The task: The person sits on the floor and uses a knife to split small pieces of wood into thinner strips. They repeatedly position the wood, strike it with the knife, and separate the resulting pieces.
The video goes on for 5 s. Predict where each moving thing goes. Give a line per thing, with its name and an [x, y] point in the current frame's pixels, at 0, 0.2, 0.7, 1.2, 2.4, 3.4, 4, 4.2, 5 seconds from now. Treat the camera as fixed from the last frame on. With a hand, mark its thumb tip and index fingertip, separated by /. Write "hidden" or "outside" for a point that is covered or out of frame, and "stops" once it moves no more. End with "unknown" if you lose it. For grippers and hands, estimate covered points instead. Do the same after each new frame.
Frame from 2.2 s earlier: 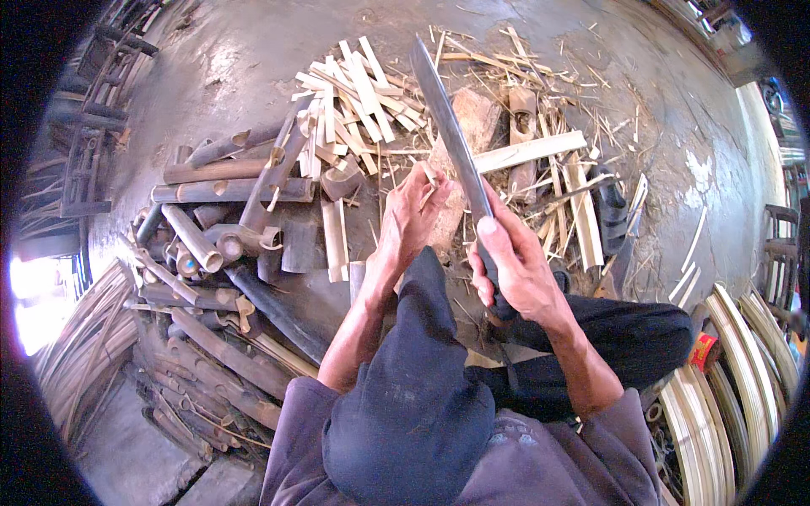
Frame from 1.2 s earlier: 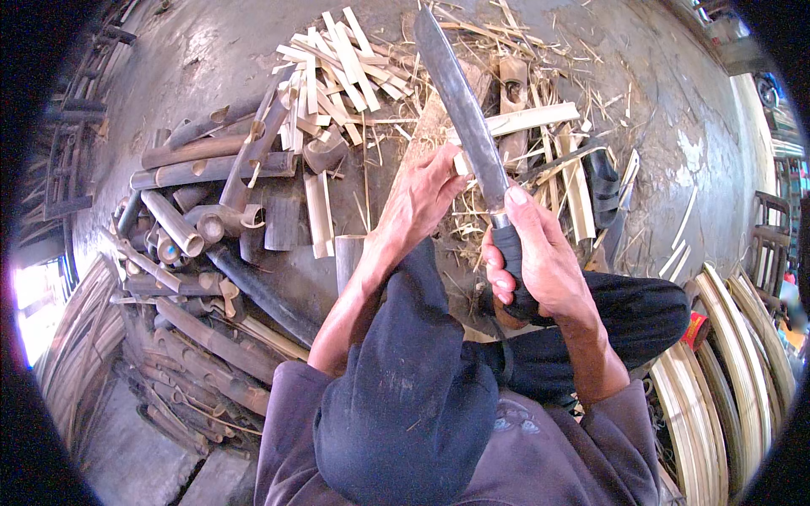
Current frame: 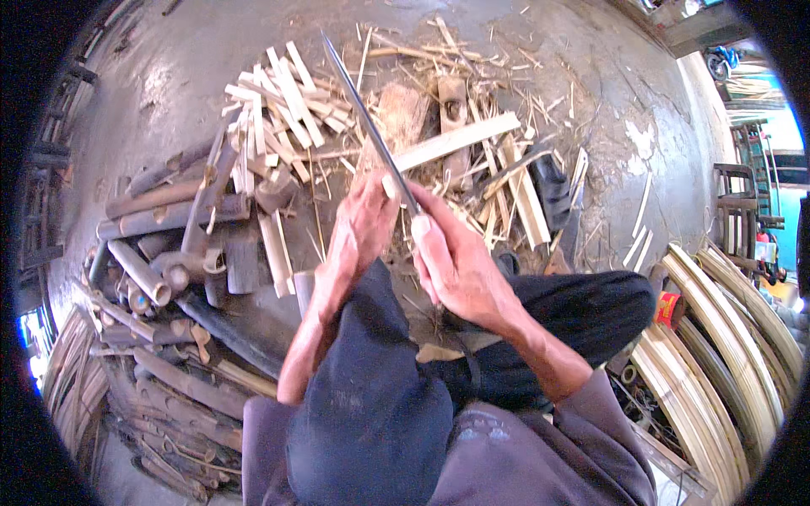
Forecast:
large knife with black handle: [386, 158] [377, 159] [375, 161] [393, 168] [411, 179] [380, 215] [385, 222] [409, 191] [323, 225]
pale bamboo strip: [390, 186] [390, 189] [387, 186] [389, 159] [432, 147] [393, 160] [273, 98] [237, 136] [309, 205]
pale bamboo strip: hidden hidden hidden hidden hidden [393, 189] [294, 202] [266, 241] [266, 241]
left hand: [395, 196]/[391, 179] [403, 213]/[385, 174] [348, 232]/[323, 199] [407, 138]/[391, 106] [449, 128]/[443, 116] [420, 107]/[410, 119] [198, 102]/[205, 111] [159, 152]/[174, 149] [250, 219]/[270, 219]
right hand: [417, 230]/[402, 194] [414, 235]/[402, 194] [415, 219]/[413, 190] [390, 201]/[396, 189] [423, 209]/[422, 209] [405, 251]/[410, 255] [425, 251]/[424, 240] [428, 239]/[431, 209] [362, 261]/[372, 258]

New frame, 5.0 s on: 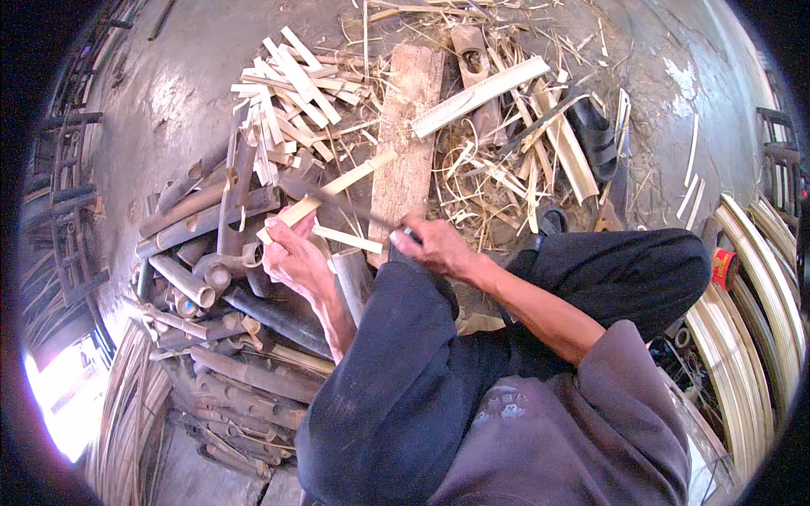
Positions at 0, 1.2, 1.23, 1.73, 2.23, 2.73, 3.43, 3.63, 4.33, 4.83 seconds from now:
large knife with black handle: [351, 207] [352, 195] [353, 194] [418, 125] [410, 77] [469, 145] [464, 188] [413, 200] [428, 192] [351, 195]
pale bamboo strip: [329, 192] [346, 183] [344, 183] [364, 220] [286, 121] hidden hidden hidden hidden hidden
pale bamboo strip: [344, 238] [344, 238] [344, 238] [344, 238] [344, 238] [298, 257] [223, 342] [261, 365] [364, 219] [329, 208]
left hand: [269, 219]/[293, 213] [353, 194]/[359, 176] [355, 202]/[361, 184] [373, 248]/[385, 226] [299, 137]/[290, 140] [338, 222]/[325, 234] [297, 189]/[300, 173] [264, 211]/[277, 195] [306, 187]/[309, 174] [362, 204]/[363, 180]
right hand: [396, 238]/[408, 232] [422, 197]/[426, 180] [425, 185]/[429, 170] [456, 150]/[464, 138] [436, 135]/[442, 138] [415, 168]/[418, 162] [463, 204]/[478, 192] [429, 232]/[444, 231] [442, 214]/[448, 224] [423, 201]/[423, 182]

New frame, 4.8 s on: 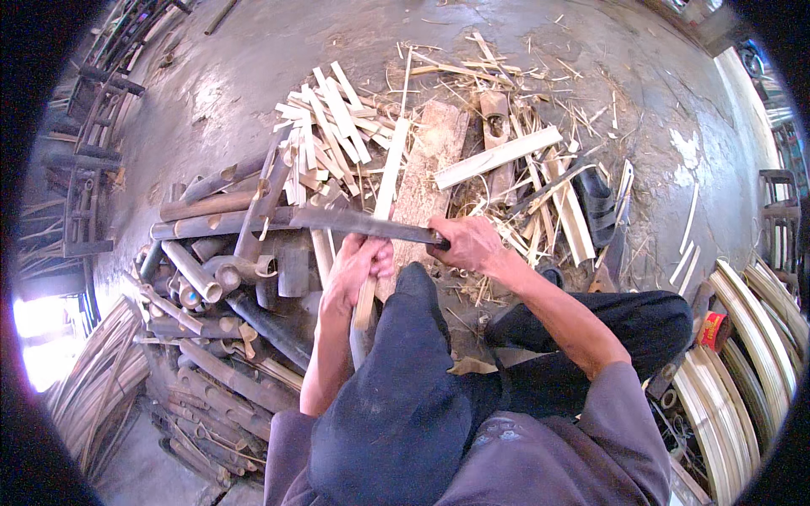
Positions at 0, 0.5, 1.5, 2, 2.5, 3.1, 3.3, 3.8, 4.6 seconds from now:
large knife with black handle: [373, 226] [487, 127] [454, 187] [454, 192] [456, 195] [447, 185] [446, 183] [451, 174] [419, 182]
pale bamboo strip: [383, 213] [305, 202] [409, 211] [426, 214] [430, 214] [428, 210] [423, 207] [431, 201] [406, 220]
left hand: [384, 235]/[388, 214] [364, 209]/[356, 185] [420, 201]/[441, 215] [439, 200]/[453, 216] [441, 197]/[451, 218] [436, 196]/[459, 203] [431, 196]/[454, 200] [438, 183]/[457, 192] [373, 210]/[372, 184]
right hand: [437, 243]/[439, 227] [497, 184]/[503, 184] [486, 228]/[467, 269] [485, 230]/[466, 268] [484, 229]/[467, 267] [469, 242]/[455, 210] [464, 238]/[452, 205] [471, 238]/[463, 196] [444, 229]/[441, 202]

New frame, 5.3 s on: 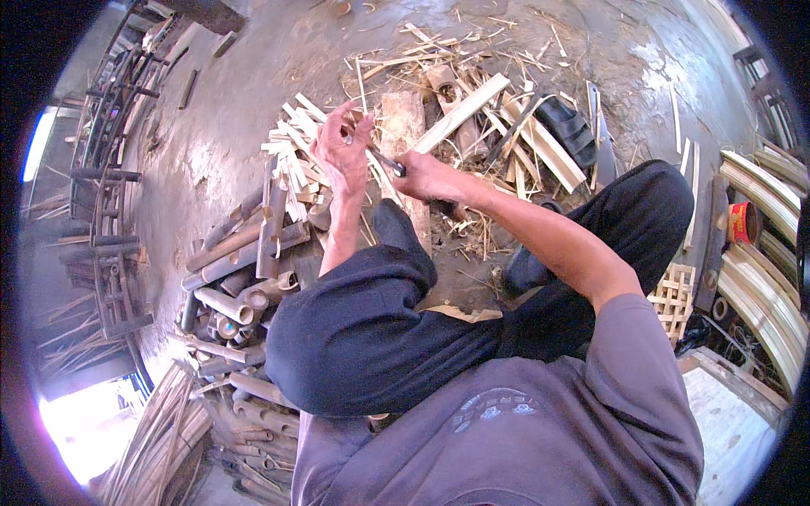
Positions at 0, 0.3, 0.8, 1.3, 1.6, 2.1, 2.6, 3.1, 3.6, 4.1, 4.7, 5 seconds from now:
large knife with black handle: [382, 158] [377, 156] [395, 180] [409, 193] [407, 198] [429, 203] [405, 232] [352, 226] [365, 219] [430, 211] [415, 220] [399, 259]
pale bamboo strip: [370, 154] [361, 130] [369, 155] [370, 160] [370, 168] [348, 195] [345, 214] [339, 198] [343, 196] [333, 186] [379, 243] [372, 253]
thin pale bamboo strip: hidden hidden hidden [388, 158] [388, 164] [394, 138] stops
left hand: [373, 116]/[346, 103] [365, 108]/[347, 110] [361, 107]/[351, 117] [372, 114]/[365, 118] [369, 115]/[363, 121] [276, 186]/[293, 180] [284, 229]/[307, 215] [274, 212]/[301, 213] [276, 214]/[305, 213] [368, 188]/[374, 184] [366, 277]/[360, 271] [367, 273]/[373, 278]
right hand: [393, 176]/[390, 167] [396, 177]/[398, 169] [402, 198]/[407, 195] [426, 207]/[429, 205] [435, 212]/[440, 207] [433, 223]/[433, 217] [434, 251]/[438, 246] [393, 254]/[387, 240] [406, 249]/[402, 238] [452, 242]/[451, 240] [453, 240]/[452, 230] [440, 263]/[440, 250]

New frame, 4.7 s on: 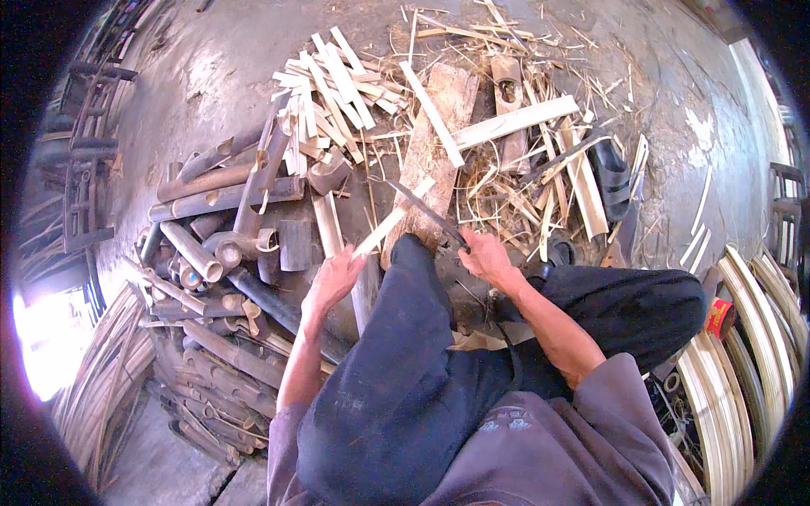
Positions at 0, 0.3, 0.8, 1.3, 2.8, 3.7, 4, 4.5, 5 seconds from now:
large knife with black handle: [429, 213] [402, 252] [434, 216] [454, 198] [457, 206] [413, 212] [434, 209] [432, 210] [388, 206]
pale bamboo strip: [383, 228] [379, 243] [379, 241] [348, 198] hidden hidden hidden hidden hidden
thin pale bamboo strip: [432, 114] [432, 114] [432, 114] [432, 114] [330, 205] [346, 215] [337, 208] [345, 213] [389, 172]
left hand: [361, 262]/[355, 251] [368, 266]/[372, 271] [369, 259]/[370, 270] [343, 226]/[350, 226] [277, 200]/[286, 178] [310, 210]/[337, 209] [298, 206]/[322, 202] [340, 207]/[344, 198] [387, 209]/[392, 210]
right hand: [463, 248]/[465, 236] [444, 269]/[447, 255] [466, 239]/[470, 230] [479, 232]/[483, 227] [470, 250]/[473, 244] [441, 244]/[448, 239] [451, 246]/[453, 245] [451, 244]/[454, 242] [450, 227]/[442, 208]

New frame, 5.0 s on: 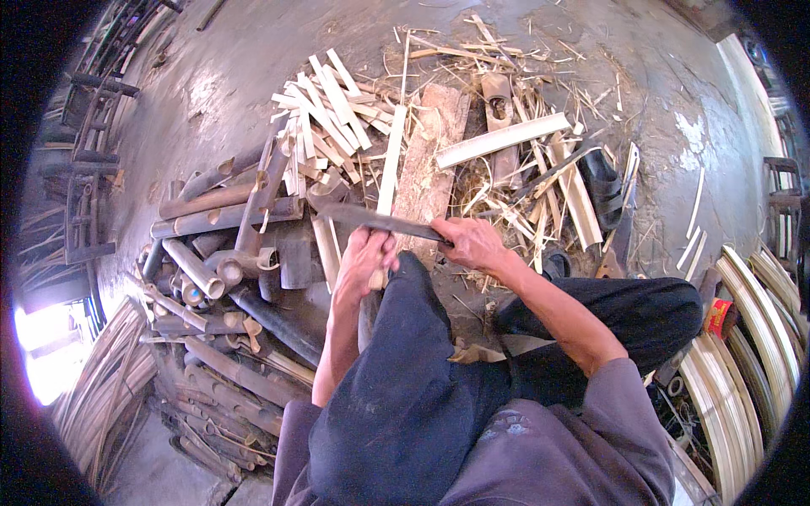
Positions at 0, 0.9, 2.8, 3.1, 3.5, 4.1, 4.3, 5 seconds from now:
large knife with black handle: [386, 223] [523, 138] [438, 175] [445, 179] [427, 169] [411, 113] [421, 165] [498, 152]
thin pale bamboo strip: [387, 190] [340, 190] hidden hidden hidden hidden hidden hidden
wide bamboo slat: [502, 139] [502, 139] [424, 188] [428, 193] [426, 190] [410, 147] [411, 172] [383, 171]
left hand: [385, 225]/[390, 226] [341, 226]/[330, 214] [431, 199]/[425, 185] [434, 203]/[424, 194] [432, 198]/[427, 187] [415, 178]/[410, 158] [422, 189]/[408, 160] [388, 162]/[395, 161]
right hand: [447, 243]/[439, 225] [548, 183]/[555, 185] [468, 236]/[456, 200] [465, 237]/[451, 213] [462, 245]/[463, 219] [453, 219]/[457, 199] [448, 206]/[460, 197] [534, 210]/[538, 170]

